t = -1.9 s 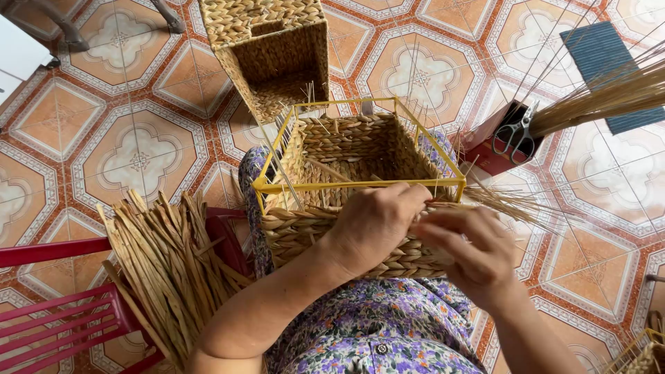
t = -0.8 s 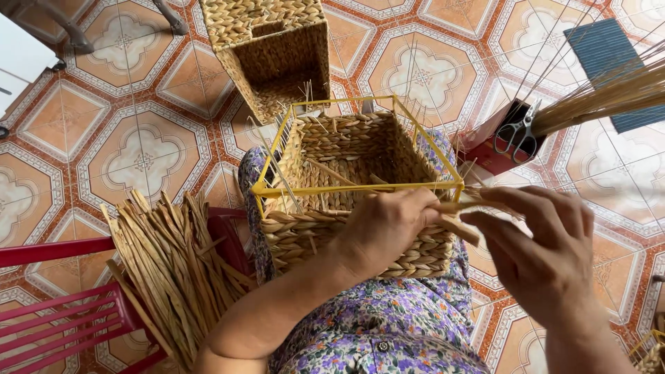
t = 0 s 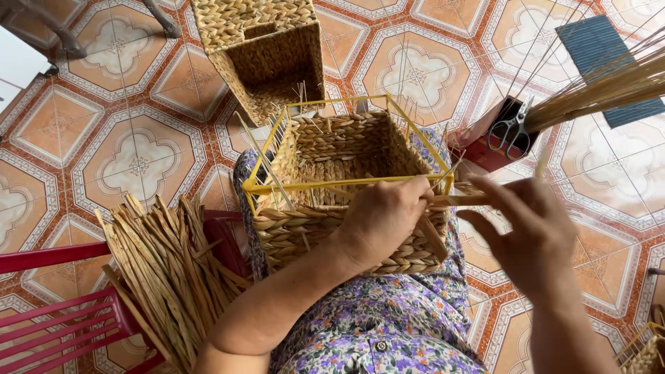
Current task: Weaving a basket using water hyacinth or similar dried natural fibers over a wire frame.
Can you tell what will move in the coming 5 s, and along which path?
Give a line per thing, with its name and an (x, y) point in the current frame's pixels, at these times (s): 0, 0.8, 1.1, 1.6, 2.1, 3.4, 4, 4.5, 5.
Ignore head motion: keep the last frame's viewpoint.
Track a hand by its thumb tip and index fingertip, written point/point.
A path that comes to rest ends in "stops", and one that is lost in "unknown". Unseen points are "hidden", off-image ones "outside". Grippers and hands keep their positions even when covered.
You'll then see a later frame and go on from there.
long dried water hyacinth strand: hidden hidden hidden hidden hidden hidden (113, 235) (505, 261) (484, 262)
left hand: (427, 200)/(423, 197) (423, 205)/(423, 181) (436, 216)/(430, 199) (441, 188)/(436, 191) (402, 182)/(397, 161) (156, 275)/(156, 275) (142, 271)/(149, 260) (391, 283)/(394, 261) (430, 203)/(427, 184)
right hand: (466, 213)/(474, 190) (450, 258)/(462, 228) (452, 190)/(460, 178) (470, 188)/(472, 163) (480, 184)/(491, 171) unknown

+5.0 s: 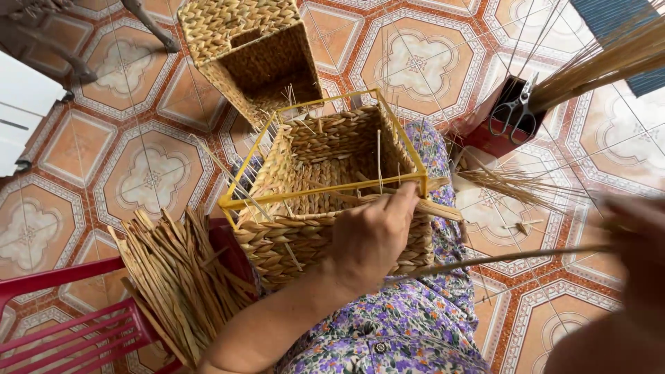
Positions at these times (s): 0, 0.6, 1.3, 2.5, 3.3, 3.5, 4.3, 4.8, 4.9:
partly woven basket on yellow wire frame: (330, 189) (329, 188) (331, 186) (362, 188) (352, 167) (336, 167) (351, 169) (342, 165) (340, 166)
long dried water hyacinth strand: (477, 260) (455, 262) (448, 265) (425, 204) (357, 221) (344, 217) (329, 245) (322, 231) (321, 233)
left hand: (416, 203)/(412, 183) (407, 194)/(399, 204) (424, 191)/(417, 204) (248, 183)/(255, 199) (243, 186)/(242, 172) (238, 183)/(235, 176) (238, 173)/(240, 173) (242, 174)/(249, 167) (240, 173)/(247, 169)

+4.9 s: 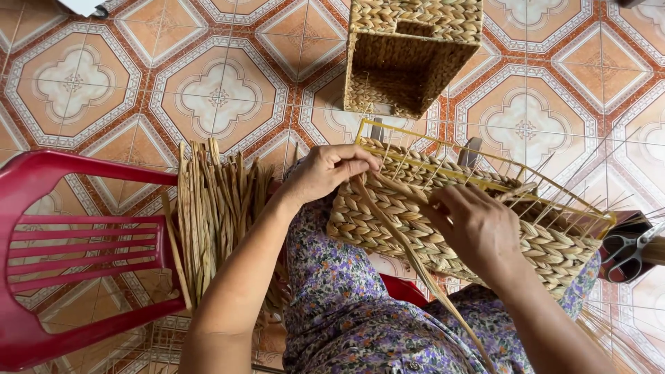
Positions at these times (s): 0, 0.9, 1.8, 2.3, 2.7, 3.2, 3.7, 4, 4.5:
long dried water hyacinth strand: (421, 270) (501, 180) (505, 318) (449, 245) (437, 253) (417, 246) (416, 236) (421, 231) (381, 193)
left hand: (368, 166)/(376, 165) (372, 175)/(377, 168) (358, 168)/(357, 164) (361, 165)/(354, 161) (347, 163)/(343, 165) (350, 154)/(355, 153) (359, 150)/(367, 146) (351, 157)/(351, 160) (348, 164)/(363, 156)
right hand: (425, 209)/(439, 202) (484, 193)/(473, 191) (520, 319)/(485, 305) (471, 270)/(460, 251) (453, 270)/(444, 248) (419, 257)/(411, 229) (415, 236)/(406, 211) (417, 229)/(409, 205) (366, 226)/(353, 210)

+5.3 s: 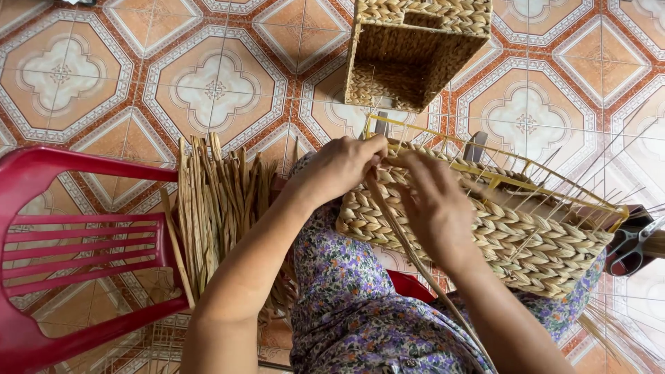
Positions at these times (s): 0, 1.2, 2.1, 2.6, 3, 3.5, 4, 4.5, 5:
long dried water hyacinth strand: (421, 268) (475, 160) (463, 200) (451, 193) (427, 191) (441, 210) (484, 278) (470, 217) (534, 189)
left hand: (376, 159)/(377, 159) (387, 158)/(382, 161) (399, 171)/(407, 161) (392, 169)/(394, 154) (397, 168)/(395, 165) (409, 171)/(412, 168) (400, 166)/(400, 155) (412, 172)/(410, 168) (419, 177)/(422, 174)
right hand: (396, 185)/(399, 163) (435, 178)/(432, 172) (450, 195)/(460, 182) (430, 236)/(416, 228) (429, 173)/(423, 150) (448, 197)/(460, 183) (447, 227)/(427, 211) (431, 187)/(432, 159) (484, 202)/(491, 189)

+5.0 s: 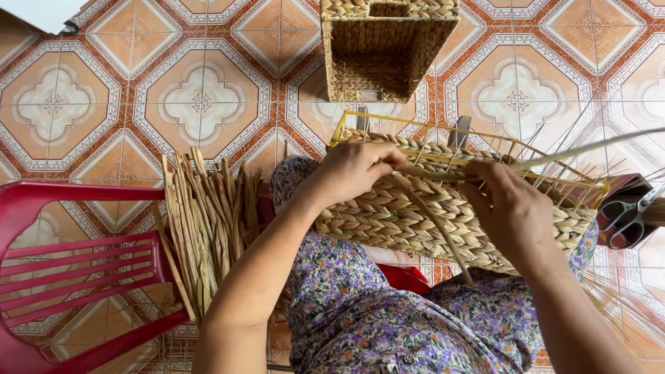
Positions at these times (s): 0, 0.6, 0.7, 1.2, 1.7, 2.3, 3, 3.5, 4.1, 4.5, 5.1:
long dried water hyacinth strand: (509, 168) (517, 224) (544, 241) (551, 292) (469, 252) (474, 278) (447, 239) (549, 142) (534, 231) (554, 233) (565, 294)
left hand: (395, 169)/(398, 165) (392, 173)/(391, 158) (399, 181)/(400, 166) (399, 166)/(394, 162) (416, 176)/(420, 164) (412, 183)/(418, 161) (420, 162)/(418, 161) (424, 174)/(423, 171) (428, 167)/(433, 161) (425, 185)/(438, 162) (437, 172)/(433, 171)
right hand: (461, 186)/(467, 172) (440, 230)/(421, 217) (446, 223)/(433, 210) (414, 175)/(421, 163) (445, 193)/(459, 179) (444, 230)/(428, 223) (423, 205)/(421, 187) (487, 191)/(495, 166) (502, 227)/(477, 206) (459, 235)/(440, 217) (450, 190)/(453, 183)

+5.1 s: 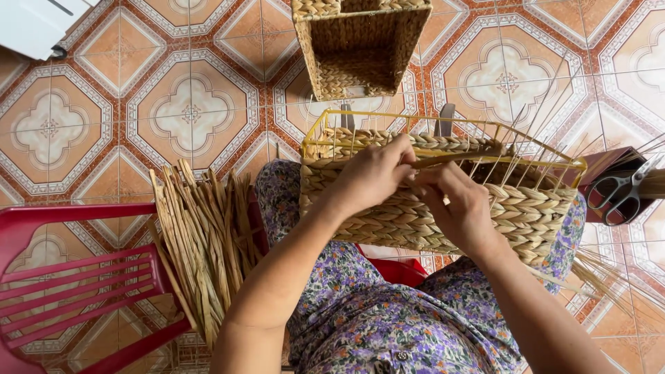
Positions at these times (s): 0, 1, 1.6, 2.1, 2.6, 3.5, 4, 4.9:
partly woven basket on yellow wire frame: (439, 190) (445, 183) (428, 180) (434, 181) stops
long dried water hyacinth strand: (540, 274) (483, 199) (466, 194) (474, 197) (471, 194) (486, 236) stops
pale dried water hyacinth strand: hidden hidden hidden hidden (204, 266) (190, 192) (181, 238) (181, 238)
brown dried water hyacinth strand: hidden hidden hidden hidden hidden hidden (217, 219) (572, 233)
left hand: (411, 164)/(407, 164) (310, 166)/(313, 154) (237, 231)/(231, 224) (237, 240)/(234, 225) (180, 239)/(172, 235) (196, 206)/(196, 203) (217, 225)/(210, 210) (369, 224)/(371, 210)
right hand: (423, 181)/(425, 174) (474, 194)/(482, 196) (502, 204)/(500, 202) (504, 208)/(499, 209) (505, 210)/(501, 207) (372, 241)/(366, 209) (388, 238)/(380, 224) (637, 223)/(619, 226)

